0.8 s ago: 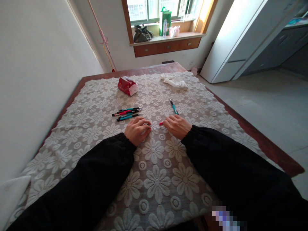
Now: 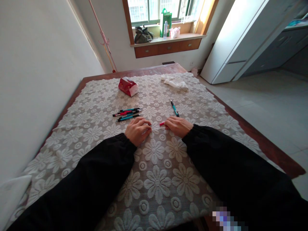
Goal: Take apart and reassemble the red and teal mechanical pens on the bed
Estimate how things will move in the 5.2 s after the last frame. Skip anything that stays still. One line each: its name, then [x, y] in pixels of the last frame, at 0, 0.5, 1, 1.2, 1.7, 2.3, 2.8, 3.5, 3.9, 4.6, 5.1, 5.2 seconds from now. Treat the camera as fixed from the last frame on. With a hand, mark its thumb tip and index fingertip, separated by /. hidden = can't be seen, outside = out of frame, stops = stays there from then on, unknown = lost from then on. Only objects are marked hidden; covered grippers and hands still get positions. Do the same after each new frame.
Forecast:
red mechanical pen: [163, 124] [164, 123] [164, 123] [164, 123] [164, 123] [175, 125] [163, 130] [159, 130] stops
black pen grip tip: [149, 125] [149, 125] [149, 125] [149, 125] [149, 125] [149, 125] [149, 126] [149, 125] [135, 124] [140, 132] [152, 131] [153, 131]
thin white pen refill: [158, 128] [158, 129] [159, 129] [158, 129] [159, 128] [161, 128] [155, 130] [151, 131] [149, 131] [149, 131] hidden hidden
left hand: [151, 129]/[151, 130] [151, 129]/[151, 130] [151, 129]/[151, 130] [151, 129]/[151, 130] [151, 129]/[151, 130] [151, 129]/[151, 130] [152, 129]/[152, 131] [147, 126]/[149, 124] [133, 126]/[137, 124] [139, 133]/[139, 131] [150, 132]/[150, 132] [151, 133]/[151, 131]
right hand: [164, 127]/[165, 127] [164, 128]/[164, 128] [164, 127]/[165, 128] [164, 128]/[165, 128] [167, 121]/[165, 121] [178, 125]/[178, 126] [166, 129]/[166, 129] [161, 130]/[161, 130] stops

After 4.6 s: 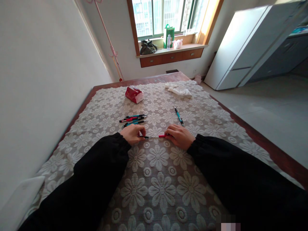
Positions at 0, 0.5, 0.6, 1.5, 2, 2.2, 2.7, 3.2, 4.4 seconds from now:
red mechanical pen: [163, 136] [163, 137] [163, 137] [163, 136] [162, 137] [163, 137] [161, 137] [162, 137] [156, 132]
black pen grip tip: [145, 137] [157, 137] [158, 137] [157, 136] [158, 137] [158, 137] [158, 138] [157, 137] [152, 133]
left hand: [144, 139]/[144, 137] [154, 138]/[155, 138] [155, 139]/[155, 137] [158, 139]/[157, 136] [158, 139]/[156, 137] [159, 139]/[159, 133] [157, 137]/[154, 144] [158, 137]/[157, 141] [154, 133]/[153, 134]
right hand: [165, 136]/[165, 136] [165, 136]/[165, 137] [166, 136]/[165, 137] [165, 138]/[164, 136] [165, 137]/[167, 139] [165, 136]/[167, 137] [163, 138]/[164, 137] [162, 141]/[163, 137] [155, 134]/[158, 133]

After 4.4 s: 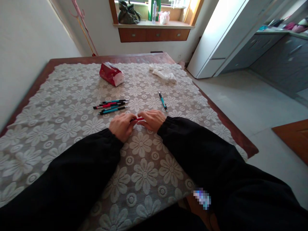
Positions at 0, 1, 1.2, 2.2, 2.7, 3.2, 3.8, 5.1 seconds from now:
red mechanical pen: [139, 119] [140, 116] [141, 117] [157, 101] [158, 101] [160, 100] [162, 103] [162, 103]
black pen grip tip: [134, 121] [136, 116] [138, 117] [155, 95] [156, 96] [158, 96] stops
teal mechanical pen: [112, 110] [112, 110] [112, 110] [112, 110] [117, 108] [117, 106] [138, 119] [138, 123]
left hand: [137, 120]/[136, 121] [133, 116]/[133, 121] [134, 118]/[134, 118] [117, 111]/[117, 106] [116, 111]/[119, 106] [117, 109]/[120, 105] [135, 120]/[135, 119] [135, 123]/[132, 129]
right hand: [138, 121]/[141, 120] [142, 116]/[143, 117] [142, 117]/[144, 119] [159, 111]/[154, 102] [160, 111]/[154, 104] [158, 106]/[160, 104] [142, 119]/[145, 121] [140, 124]/[144, 125]

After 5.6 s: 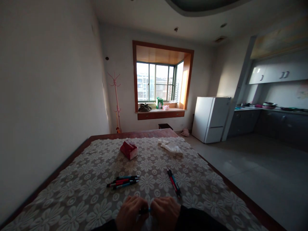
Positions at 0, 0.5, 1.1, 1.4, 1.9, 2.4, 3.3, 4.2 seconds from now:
left hand: [149, 212]/[145, 212] [146, 207]/[145, 209] [148, 210]/[146, 208] [148, 209]/[146, 207] [149, 208]/[145, 206] [145, 206]/[145, 208] [139, 205]/[148, 201] [139, 209]/[143, 207]
right hand: [152, 212]/[154, 212] [151, 209]/[155, 211] [150, 207]/[156, 208] [151, 209]/[156, 209] [151, 206]/[155, 207] [149, 205]/[151, 206] [157, 201]/[157, 201] [158, 203]/[157, 201]

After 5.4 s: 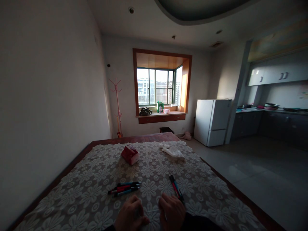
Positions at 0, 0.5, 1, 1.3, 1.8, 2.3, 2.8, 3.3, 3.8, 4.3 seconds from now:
left hand: [149, 220]/[142, 215] [147, 221]/[145, 218] [146, 223]/[146, 217] [143, 212]/[147, 217] [147, 218]/[149, 215] [147, 222]/[149, 218] [144, 223]/[147, 218] [141, 222]/[145, 218] [141, 219]/[144, 217] [141, 215]/[145, 215]
right hand: [163, 209]/[160, 208] [159, 215]/[159, 213] [155, 211]/[155, 214] [152, 214]/[154, 216] [153, 211]/[154, 214] [153, 208]/[155, 207] [150, 218]/[153, 216] [152, 217]/[154, 217] [153, 211]/[155, 214] [158, 212]/[157, 212]

